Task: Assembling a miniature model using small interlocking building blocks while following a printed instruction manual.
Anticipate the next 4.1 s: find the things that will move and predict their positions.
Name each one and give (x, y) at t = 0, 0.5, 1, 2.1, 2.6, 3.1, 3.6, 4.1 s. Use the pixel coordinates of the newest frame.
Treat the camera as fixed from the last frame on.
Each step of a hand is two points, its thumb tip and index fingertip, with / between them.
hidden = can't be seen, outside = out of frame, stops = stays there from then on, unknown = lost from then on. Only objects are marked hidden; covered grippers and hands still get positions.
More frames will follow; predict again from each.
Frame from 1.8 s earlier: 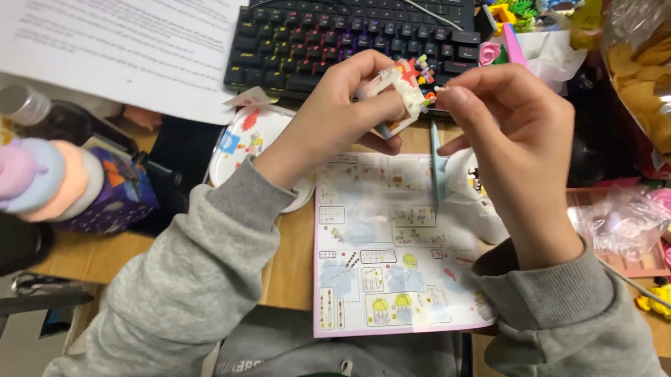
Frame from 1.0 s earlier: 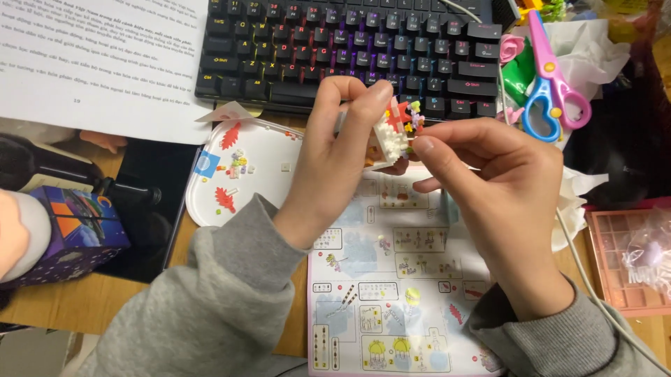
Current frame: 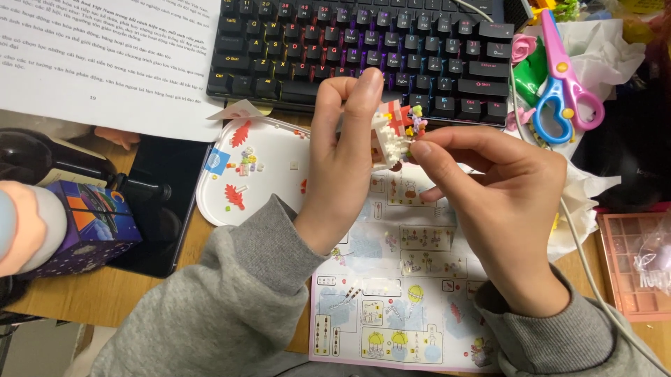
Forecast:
white and red miniature block model: (393, 134) (396, 136) (398, 138) (390, 144) (391, 145) (392, 146) (388, 149) (388, 151)
tiny white block piece: (407, 145) (406, 147) (405, 152) (397, 154) hidden hidden hidden hidden
left hand: (372, 80)/(363, 112) (377, 83)/(369, 114) (383, 88)/(374, 114) (366, 92)/(359, 123) (374, 86)/(366, 129) (378, 88)/(365, 128) (387, 101)/(374, 129) (386, 107)/(364, 137)
right hand: (417, 146)/(423, 141) (418, 150)/(419, 143) (415, 151)/(417, 152) (408, 154)/(410, 155) (409, 155)/(410, 161) (411, 158)/(411, 162) (404, 163)/(406, 161) (401, 166)/(403, 167)

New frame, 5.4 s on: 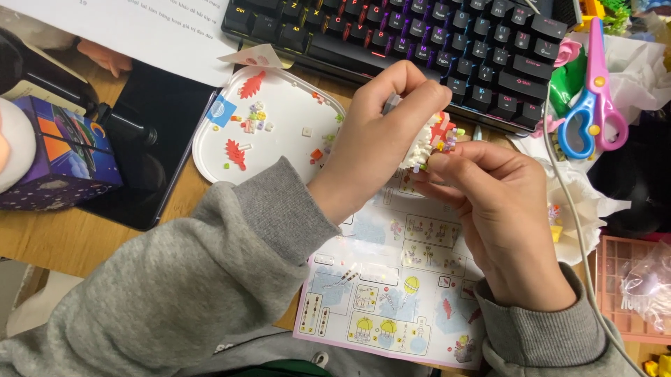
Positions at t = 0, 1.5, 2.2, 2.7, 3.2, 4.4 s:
white and red miniature block model: (429, 138) (420, 145) (414, 145) (417, 148) (416, 148) (411, 134)
left hand: (443, 90)/(417, 114) (427, 103)/(398, 121) (419, 104)/(391, 126) (419, 106)/(396, 127) (418, 107)/(397, 126) (416, 76)/(401, 112)
right hand: (435, 158)/(437, 167) (425, 161)/(426, 163) (418, 161)/(415, 163) (419, 162)/(412, 161) (417, 161)/(412, 158) (425, 153)/(419, 154)

